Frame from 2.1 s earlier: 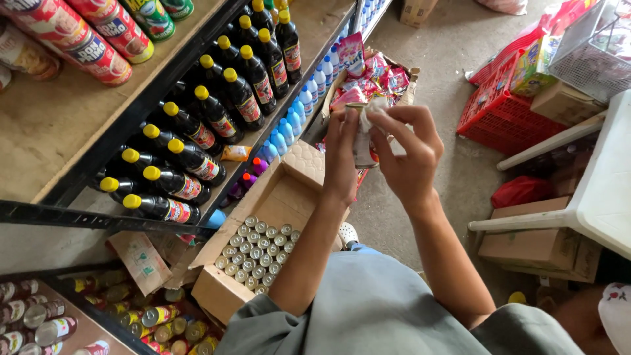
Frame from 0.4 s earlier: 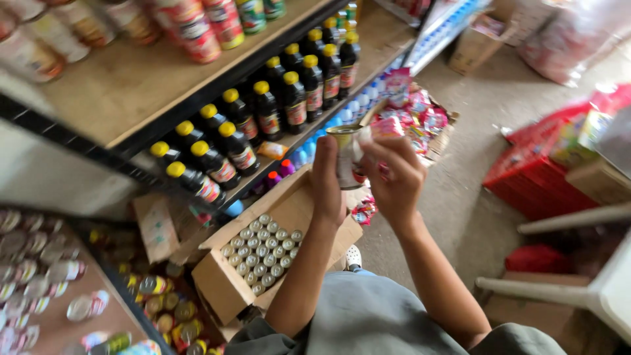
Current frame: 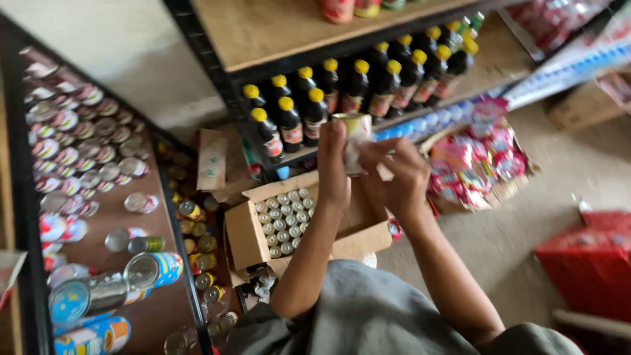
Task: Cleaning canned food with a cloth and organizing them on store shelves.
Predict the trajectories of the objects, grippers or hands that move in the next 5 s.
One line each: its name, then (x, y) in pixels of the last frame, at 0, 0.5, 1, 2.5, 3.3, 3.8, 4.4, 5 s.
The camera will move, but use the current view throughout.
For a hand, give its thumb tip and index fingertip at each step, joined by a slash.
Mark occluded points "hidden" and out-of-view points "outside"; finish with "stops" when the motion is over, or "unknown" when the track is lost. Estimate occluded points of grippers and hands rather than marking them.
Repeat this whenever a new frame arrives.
white Century Tuna can: (353, 144) (300, 143) (293, 149) (289, 159) (292, 164) (286, 164) (273, 147) (288, 155)
small white cloth: (357, 150) (299, 135) (293, 124) (292, 177) (290, 137) (281, 147) (284, 178) (291, 151)
left hand: (342, 122)/(351, 128) (277, 135)/(280, 119) (273, 146)/(287, 130) (269, 154)/(289, 140) (266, 149)/(285, 143) (262, 151)/(280, 140) (251, 146)/(270, 132) (273, 143)/(278, 138)
right hand: (364, 152)/(360, 153) (301, 140)/(296, 137) (296, 135)/(292, 134) (304, 175)/(299, 172) (294, 147)/(290, 143) (291, 152)/(284, 141) (288, 174)/(286, 171) (297, 154)/(302, 154)

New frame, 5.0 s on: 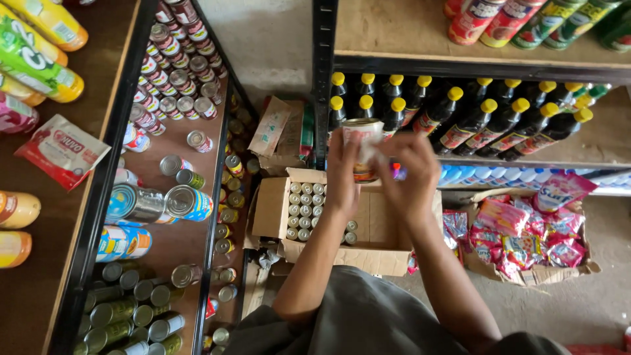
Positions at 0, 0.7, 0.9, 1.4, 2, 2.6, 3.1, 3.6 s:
white Century Tuna can: (362, 150) (371, 141) (379, 146) (384, 161) (418, 126) (403, 152) (399, 151) (401, 142)
small white cloth: (369, 149) (379, 157) (390, 140) (401, 142) (407, 159) (423, 135) (415, 134) (405, 159)
left hand: (354, 134)/(358, 130) (358, 128)/(375, 126) (366, 126)/(380, 125) (373, 138)/(389, 139) (410, 114)/(419, 115) (393, 127)/(413, 122) (390, 132)/(403, 125) (383, 128)/(392, 130)
right hand: (374, 154)/(378, 155) (384, 160)/(385, 150) (394, 146)/(398, 142) (407, 149)/(406, 143) (414, 157)/(413, 147) (425, 144)/(425, 135) (412, 145)/(418, 136) (405, 160)/(412, 153)

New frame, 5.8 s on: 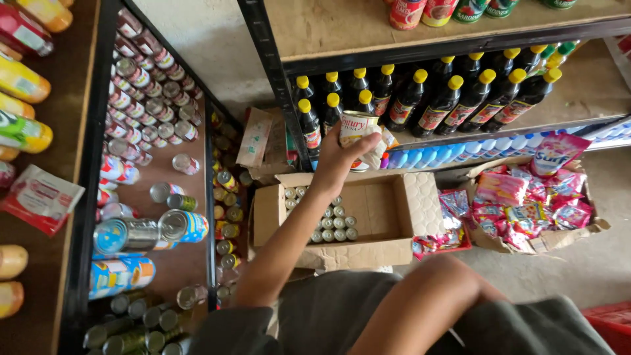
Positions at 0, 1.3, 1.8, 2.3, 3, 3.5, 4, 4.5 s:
white Century Tuna can: (358, 134) (362, 148) (367, 158) (369, 162) (348, 145) (360, 160) (362, 159) (366, 150)
small white cloth: (374, 150) (374, 162) (376, 147) (373, 141) (349, 156) (363, 141) (370, 134) (370, 138)
left hand: (381, 138)/(369, 127) (346, 136)/(363, 123) (355, 139)/(365, 135) (354, 142)/(369, 134) (336, 135)/(347, 130) (346, 135)/(363, 130) (352, 137)/(366, 135) (348, 126)/(371, 127)
right hand: outside (373, 171)/(370, 179) (375, 158)/(369, 160) (376, 149)/(372, 155) (354, 160)/(353, 165) (366, 149)/(363, 153) (368, 149)/(368, 152) (372, 156)/(373, 158)

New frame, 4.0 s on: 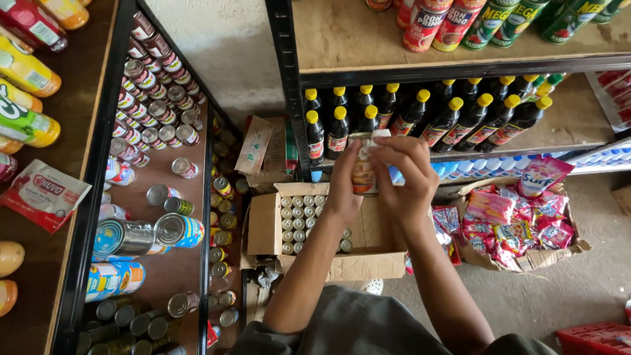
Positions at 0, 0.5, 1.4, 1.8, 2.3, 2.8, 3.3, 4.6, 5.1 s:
white Century Tuna can: (364, 165) (368, 156) (378, 162) (376, 165) (372, 166) (376, 166) (379, 158) (375, 154) (372, 153)
small white cloth: (376, 140) (375, 143) (406, 150) (395, 155) (382, 146) (377, 153) (379, 142) (405, 152) (381, 148)
left hand: (355, 142)/(369, 141) (352, 131)/(373, 133) (406, 183)/(388, 145) (398, 180)/(386, 147) (393, 177)/(379, 144) (392, 170)/(384, 144) (389, 167)/(386, 135) stops
right hand: (373, 154)/(372, 157) (376, 161)/(377, 164) (406, 155)/(411, 147) (395, 161)/(390, 162) (389, 153)/(385, 154) (381, 154)/(380, 153) (386, 140)/(387, 147) (389, 136)/(387, 137) (382, 143)/(385, 149)

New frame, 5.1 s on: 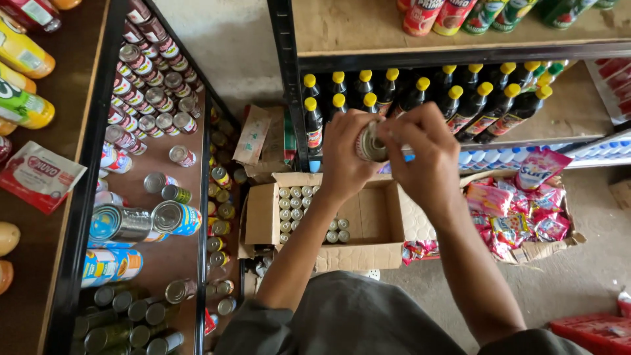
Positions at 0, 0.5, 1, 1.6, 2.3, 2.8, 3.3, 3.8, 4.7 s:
white Century Tuna can: (372, 142) (367, 140) (369, 142) (362, 135) (342, 132) (350, 144) (362, 148) (355, 145) (363, 151)
small white cloth: (381, 136) (383, 144) (386, 147) (379, 152) (372, 146) (371, 144) (367, 154) (363, 156) (367, 152)
left hand: (387, 153)/(383, 123) (382, 150)/(377, 117) (384, 153)/(380, 120) (383, 136)/(368, 115) (320, 109)/(336, 116) (335, 119)/(355, 129) (348, 125)/(363, 134) (340, 124)/(354, 133) (350, 124)/(361, 132)
right hand: (382, 132)/(384, 137) (376, 136)/(377, 137) (379, 142)/(378, 145) (374, 148)/(374, 147) (372, 148)/(375, 142) (369, 151)/(357, 146) (380, 152)/(363, 149) (368, 157)/(361, 156) (380, 151)/(367, 155)

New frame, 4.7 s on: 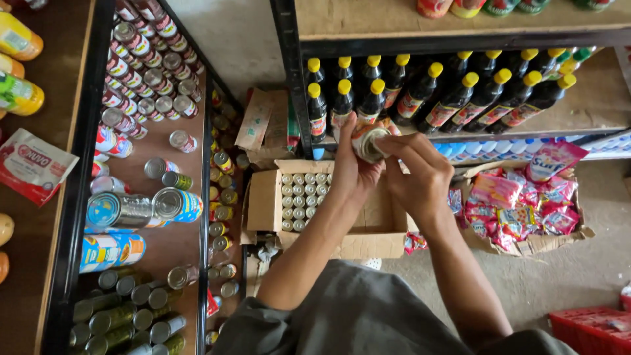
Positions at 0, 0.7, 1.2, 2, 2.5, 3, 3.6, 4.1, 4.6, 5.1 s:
white Century Tuna can: (370, 142) (373, 138) (376, 143) (366, 147) (375, 142) (365, 139) (354, 101) outside outside outside
small white cloth: (375, 146) (386, 156) (370, 165) (371, 167) (369, 156) (376, 139) (418, 107) (373, 33) (365, 32) (365, 38)
left hand: (356, 113)/(368, 122) (356, 112)/(375, 122) (354, 114)/(374, 123) (355, 119)/(370, 129) (360, 118)/(379, 126) (348, 114)/(369, 123) (353, 78)/(362, 83) outside outside outside
right hand: (388, 145)/(374, 149) (390, 149)/(376, 150) (385, 162)/(371, 164) (381, 158)/(368, 164) (386, 156)/(371, 161) (386, 146)/(372, 149) (415, 108)/(420, 100) (367, 24)/(376, 19) (360, 28)/(367, 25) (362, 30)/(370, 24)

